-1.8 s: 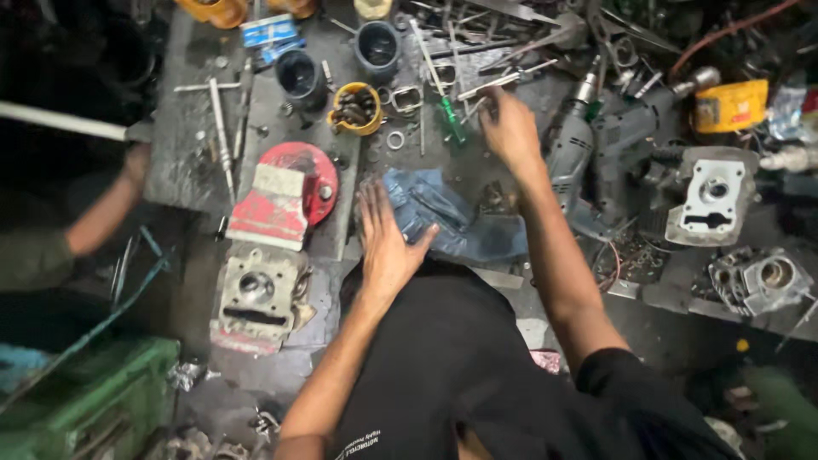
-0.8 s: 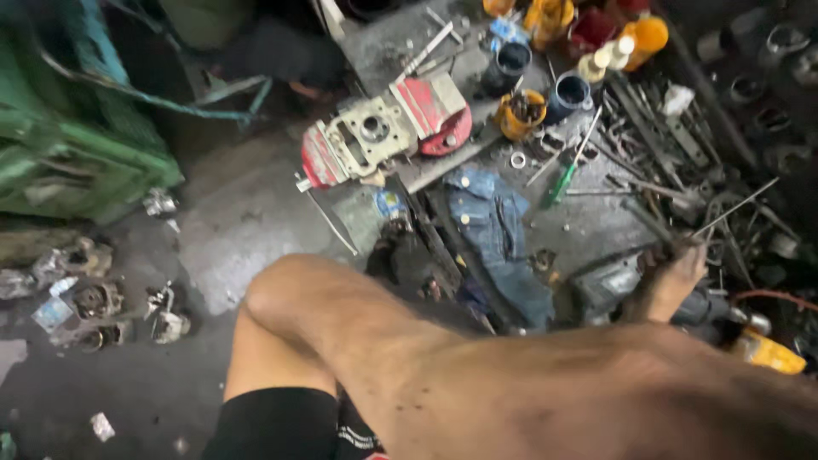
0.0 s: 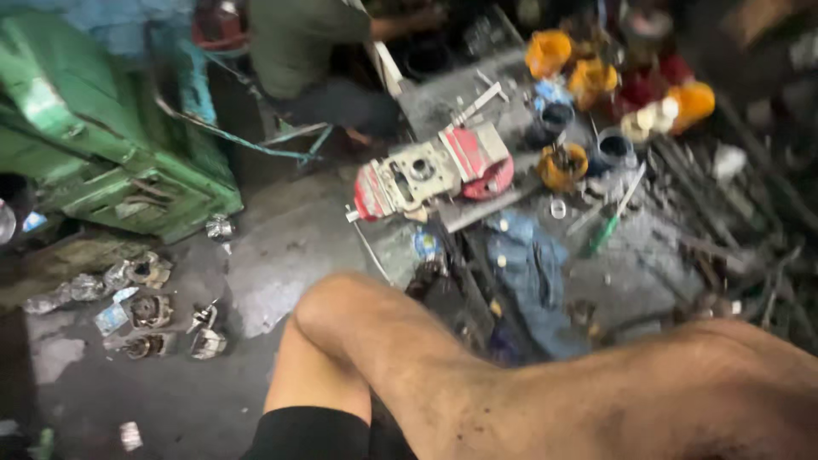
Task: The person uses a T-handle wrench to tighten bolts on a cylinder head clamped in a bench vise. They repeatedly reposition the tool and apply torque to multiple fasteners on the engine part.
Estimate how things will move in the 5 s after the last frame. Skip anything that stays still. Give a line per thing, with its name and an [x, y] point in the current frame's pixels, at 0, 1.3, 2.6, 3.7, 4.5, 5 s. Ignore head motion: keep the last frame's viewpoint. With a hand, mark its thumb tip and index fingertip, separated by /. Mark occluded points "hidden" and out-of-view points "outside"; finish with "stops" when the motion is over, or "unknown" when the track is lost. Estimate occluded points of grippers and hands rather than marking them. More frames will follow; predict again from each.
metal T-handle wrench with blue tip: hidden [461, 190] [464, 227] [481, 247] [442, 206] [480, 249]
left hand: [749, 443]/[756, 401] [358, 292]/[366, 288] [391, 187]/[395, 179] [409, 251]/[392, 191] [427, 223]/[413, 248] [454, 202]/[458, 146]
right hand: [677, 267]/[680, 254] [468, 203]/[455, 176] [458, 209]/[454, 218] [478, 263]/[489, 245] [454, 224]/[440, 180] [475, 235]/[484, 236]

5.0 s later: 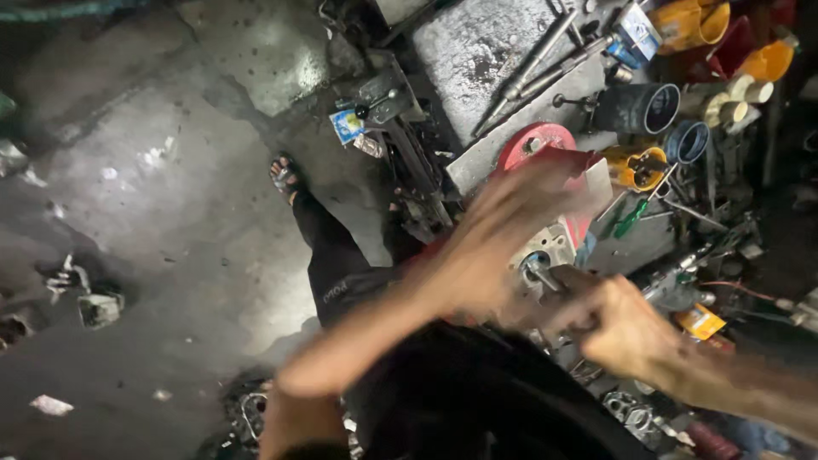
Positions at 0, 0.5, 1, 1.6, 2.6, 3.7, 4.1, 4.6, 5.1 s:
metal T-handle wrench with blue tip: [555, 284] [587, 297] [539, 297] [573, 306] [569, 295] [569, 286] [546, 282] [568, 289] [573, 306]
left hand: [587, 301]/[606, 209] [602, 301]/[526, 290] [517, 356]/[514, 285] [615, 276]/[559, 240] [691, 247]/[673, 207] [683, 246]/[682, 195] [522, 367]/[496, 355] [683, 276]/[715, 223] [591, 340]/[531, 329]
right hand: [566, 289]/[554, 258] [631, 307]/[650, 249] [554, 333]/[552, 294] [639, 297]/[644, 247] [611, 294]/[597, 264] [598, 294]/[563, 267] [576, 321]/[553, 258] [572, 303]/[563, 294] [622, 341]/[630, 276]

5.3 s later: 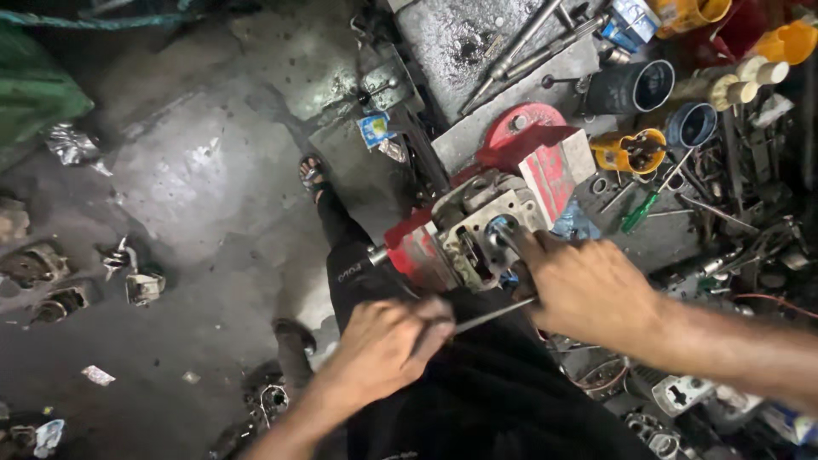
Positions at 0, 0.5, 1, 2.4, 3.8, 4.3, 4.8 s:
metal T-handle wrench with blue tip: [519, 259] [568, 263] [529, 256] [531, 275] [567, 277] [524, 273] [566, 303]
left hand: [464, 328]/[457, 308] [673, 238]/[669, 186] [488, 327]/[475, 322] [505, 325]/[460, 229] [691, 256]/[679, 223] [489, 355]/[469, 336] [666, 260]/[676, 171]
right hand: [537, 287]/[529, 239] [555, 265]/[538, 249] [554, 292]/[539, 229] [561, 317]/[545, 253] [569, 272]/[546, 254] [555, 313]/[535, 241] [556, 313]/[557, 305]

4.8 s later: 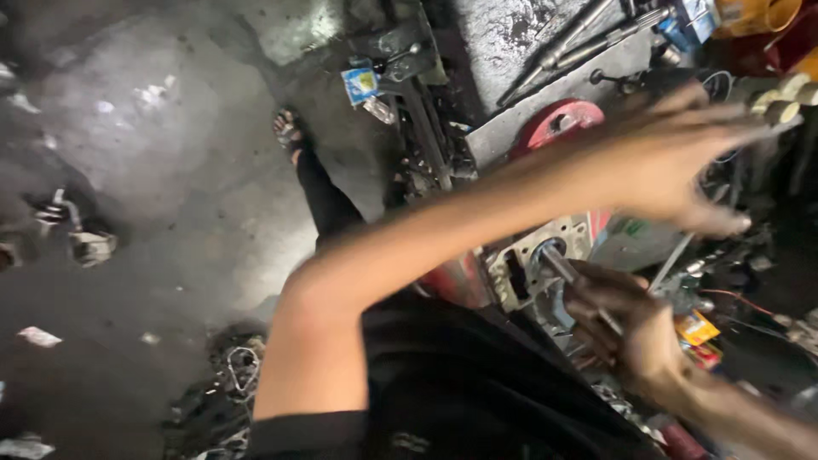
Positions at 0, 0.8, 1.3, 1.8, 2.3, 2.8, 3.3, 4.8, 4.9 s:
metal T-handle wrench with blue tip: [585, 289] [678, 271] [663, 272] [614, 287] [555, 238] [563, 259] [582, 256] [590, 261] [579, 267]
left hand: [713, 257]/[737, 164] [341, 160]/[330, 151] [356, 266]/[335, 249] [408, 306]/[387, 270] [539, 329]/[540, 319] [667, 260]/[707, 176] [608, 302]/[543, 281] [746, 251]/[736, 178] [706, 248]/[661, 182]
right hand: [577, 300]/[574, 290] [657, 332]/[658, 331] [640, 279]/[669, 249] [623, 299]/[624, 261] [599, 241]/[572, 196] [572, 279]/[563, 255] [660, 290]/[698, 217] [634, 266]/[604, 236] [670, 272]/[662, 229]

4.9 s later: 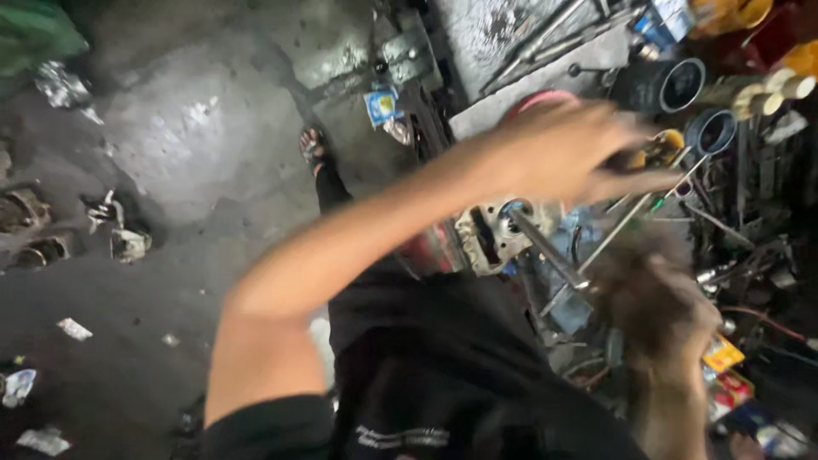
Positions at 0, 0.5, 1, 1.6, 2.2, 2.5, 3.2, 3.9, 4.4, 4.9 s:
metal T-handle wrench with blue tip: [550, 252] [535, 243] [538, 255] [549, 253] [543, 268] [588, 258] [540, 250] [565, 265] [706, 251] [662, 252]
left hand: [666, 225]/[629, 168] [555, 317]/[532, 290] [504, 337]/[487, 263] [652, 203]/[608, 170] [519, 322]/[500, 253] [698, 239]/[717, 216] [481, 322]/[458, 260] [628, 117]/[624, 95] [315, 257]/[294, 243] [371, 326]/[368, 306]
right hand: [638, 255]/[633, 215] [582, 284]/[552, 215] [562, 301]/[557, 220] [634, 258]/[626, 217] [559, 304]/[550, 252] [583, 262]/[562, 232] [559, 292]/[553, 236] [632, 292]/[594, 295] [697, 312]/[678, 290] [661, 283]/[642, 259]

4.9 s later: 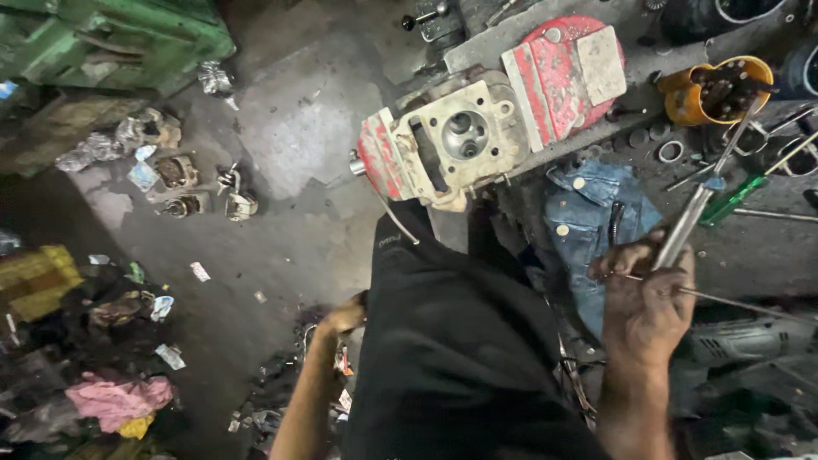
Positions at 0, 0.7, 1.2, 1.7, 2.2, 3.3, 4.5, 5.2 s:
metal T-handle wrench with blue tip: [680, 233] [568, 246] [546, 207] [527, 181] [521, 181] [502, 174] [514, 172] [570, 230]
left hand: [379, 308]/[385, 291] [486, 330]/[487, 268] [466, 304]/[461, 273] [437, 283]/[457, 215] [464, 275]/[457, 249] [458, 236]/[438, 242] [485, 238]/[479, 221] [683, 221]/[716, 183]
right hand: [671, 271]/[656, 244] [557, 274]/[571, 252] [550, 239]/[561, 192] [579, 221]/[539, 143] [552, 217]/[543, 152] [513, 225]/[515, 140] [538, 220]/[532, 140] [554, 195]/[525, 198]

